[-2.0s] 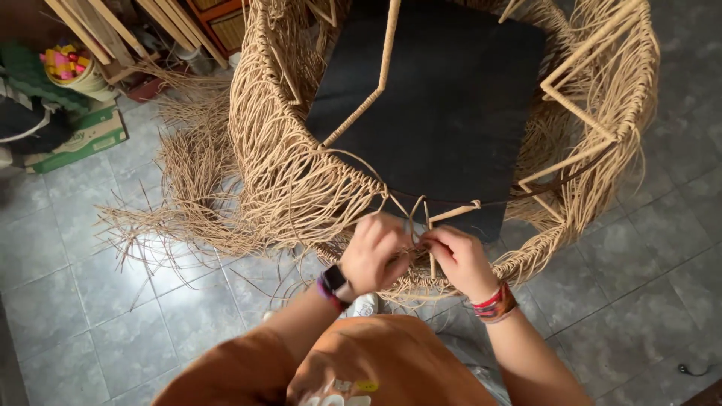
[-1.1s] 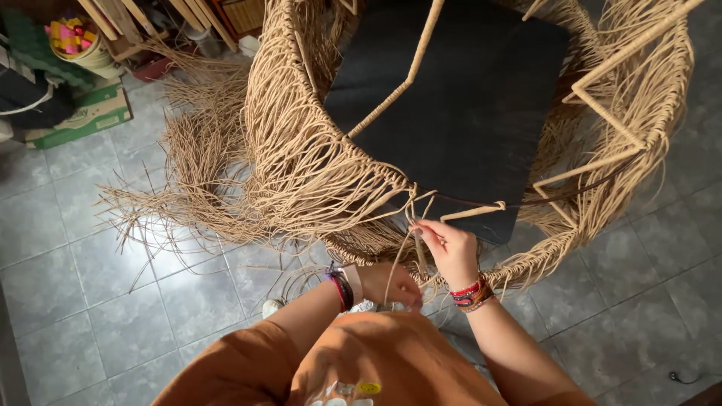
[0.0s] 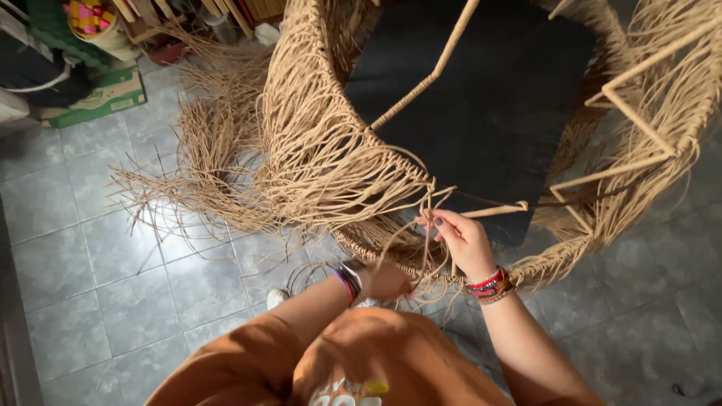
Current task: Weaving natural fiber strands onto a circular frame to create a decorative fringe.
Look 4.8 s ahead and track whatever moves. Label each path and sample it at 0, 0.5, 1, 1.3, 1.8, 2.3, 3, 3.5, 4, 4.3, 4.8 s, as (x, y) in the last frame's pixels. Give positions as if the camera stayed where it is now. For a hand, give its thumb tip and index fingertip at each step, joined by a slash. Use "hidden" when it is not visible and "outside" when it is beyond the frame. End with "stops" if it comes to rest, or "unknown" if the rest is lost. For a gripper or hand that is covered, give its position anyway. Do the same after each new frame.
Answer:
tan fiber strand: (408, 228) (424, 215) (422, 209) (422, 204) (402, 223) (409, 222) (422, 161) (427, 221) (384, 204) (358, 204) hidden
left hand: (411, 282)/(400, 284) (432, 240)/(439, 236) (407, 273)/(398, 272) (408, 264)/(410, 265) (375, 280)/(360, 281) (432, 193)/(427, 197) (435, 119)/(430, 122) (431, 248)/(431, 257) (361, 224)/(359, 224) (312, 229)/(310, 224) (305, 359)/(317, 362)
right hand: (431, 217)/(421, 209) (433, 219)/(420, 210) (434, 223)/(424, 211) (426, 227)/(421, 210) (418, 221)/(411, 213) (436, 221)/(424, 212) (432, 242)/(418, 244) (440, 247)/(450, 245) (426, 180)/(424, 167) (432, 212)/(439, 180) outside

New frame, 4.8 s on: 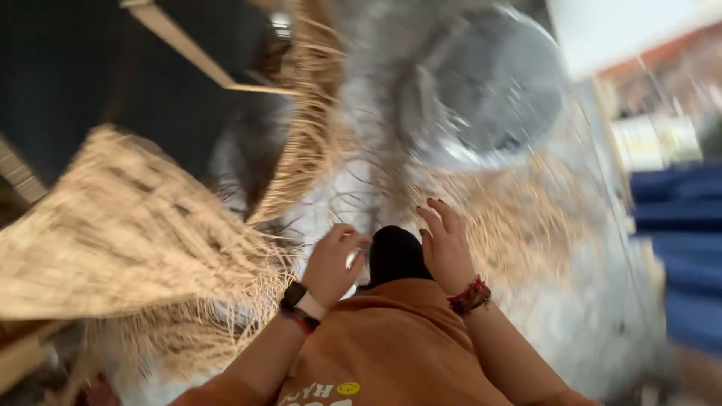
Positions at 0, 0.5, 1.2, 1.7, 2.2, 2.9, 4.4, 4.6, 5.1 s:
tan fiber strand: hidden hidden hidden (544, 291) (621, 398) outside outside outside outside
left hand: (364, 257)/(367, 245) (497, 315)/(505, 305) (462, 246)/(465, 248) (518, 296)/(516, 315) (669, 359)/(676, 377) outside (682, 392)/(708, 397) (656, 355)/(672, 366) (664, 365)/(672, 373)
right hand: (425, 230)/(416, 211) (497, 313)/(506, 296) (454, 255)/(464, 248) (533, 303)/(527, 302) outside outside outside outside outside

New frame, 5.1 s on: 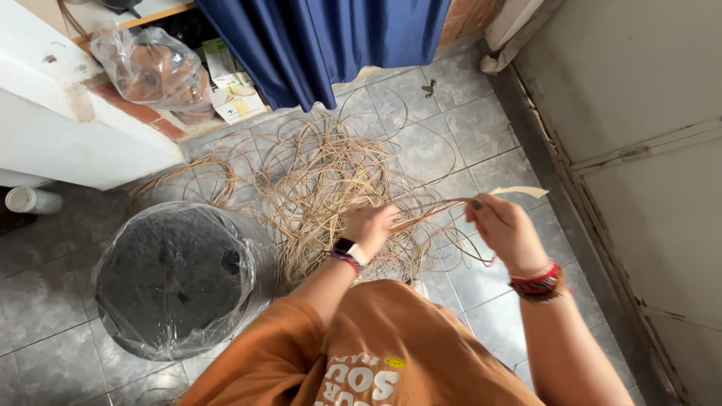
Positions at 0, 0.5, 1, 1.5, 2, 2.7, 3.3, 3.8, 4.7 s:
tan fiber strand: (429, 210) (437, 221) (445, 234) (441, 230) (442, 233) (446, 226) (451, 214) (466, 232) (484, 241)
left hand: (391, 219)/(397, 214) (397, 219)/(402, 215) (424, 224)/(427, 223) (417, 214)/(420, 219) (423, 213)/(421, 217) (406, 216)/(410, 204) (424, 188)/(422, 171) (471, 222)/(481, 213) (473, 212)/(491, 210)
right hand: (475, 207)/(465, 220) (492, 245)/(485, 248) (470, 241)/(472, 243) (466, 243)/(465, 247) (472, 251)/(471, 257) (497, 255)/(490, 263) (476, 243)/(467, 247) (476, 251)/(465, 261) (508, 272)/(494, 266)

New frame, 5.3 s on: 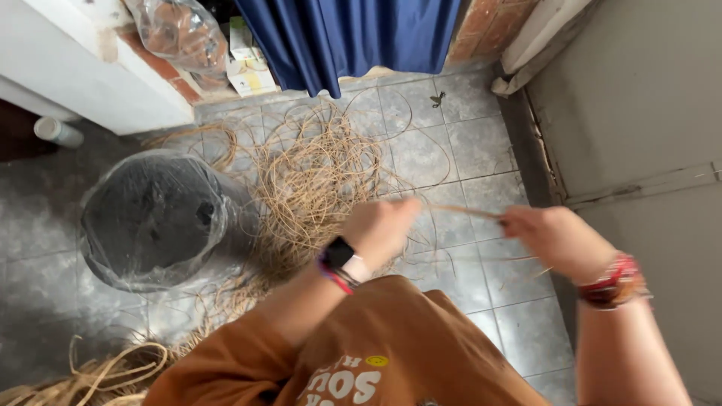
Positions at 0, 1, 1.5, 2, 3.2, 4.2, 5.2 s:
tan fiber strand: (460, 210) (336, 309) outside outside outside outside outside
left hand: (406, 213)/(405, 217) (342, 324)/(312, 290) outside outside outside outside outside
right hand: (512, 229)/(507, 233) (335, 298)/(339, 291) outside/(194, 404) outside outside outside outside

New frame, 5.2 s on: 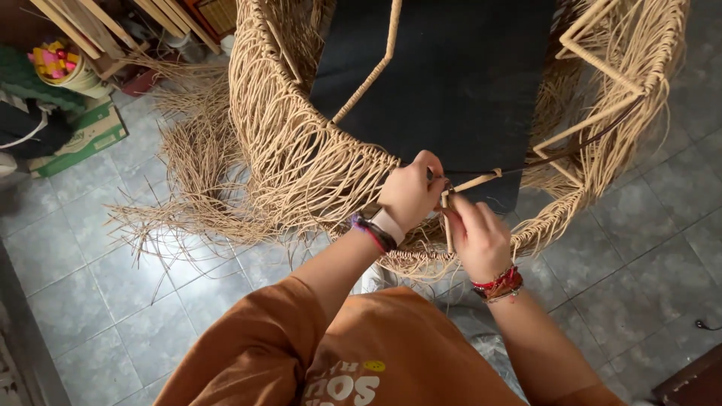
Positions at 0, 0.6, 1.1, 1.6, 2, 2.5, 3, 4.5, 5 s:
tan fiber strand: (443, 196) (416, 200) (412, 212) (408, 208) (409, 210) (408, 207) (407, 195) (395, 201) (419, 176)
left hand: (443, 181)/(437, 172) (404, 235)/(406, 244) (412, 255)/(414, 256) (420, 246)/(415, 260) (411, 276)/(412, 278) (406, 275)/(406, 283) (400, 237)/(412, 238) (391, 222)/(398, 201) (421, 148)/(412, 152)
right hand: (446, 210)/(451, 197) (422, 212)/(418, 211) (417, 205)/(414, 204) (424, 202)/(409, 195) (422, 203)/(408, 193) (420, 206)/(408, 194) (417, 204)/(407, 192) (398, 216)/(392, 211) (425, 208)/(411, 204)

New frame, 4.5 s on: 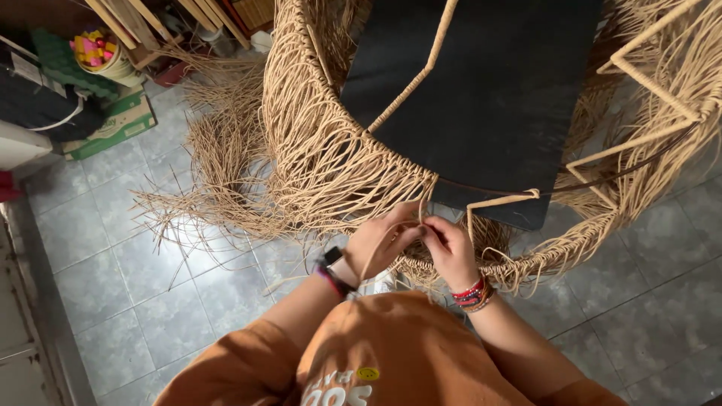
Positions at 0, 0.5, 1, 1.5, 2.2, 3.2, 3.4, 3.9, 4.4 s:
tan fiber strand: (420, 214) (448, 192) (437, 173) (425, 217) (375, 214) hidden hidden hidden hidden
left hand: (414, 235)/(422, 214) (453, 164)/(443, 167) (445, 124)/(431, 133) (418, 237)/(422, 228) (327, 241)/(333, 226) outside outside outside outside
right hand: (422, 230)/(416, 224) (451, 224)/(437, 219) (445, 244)/(432, 245) (421, 263)/(411, 268) (442, 185)/(441, 171) outside outside outside outside

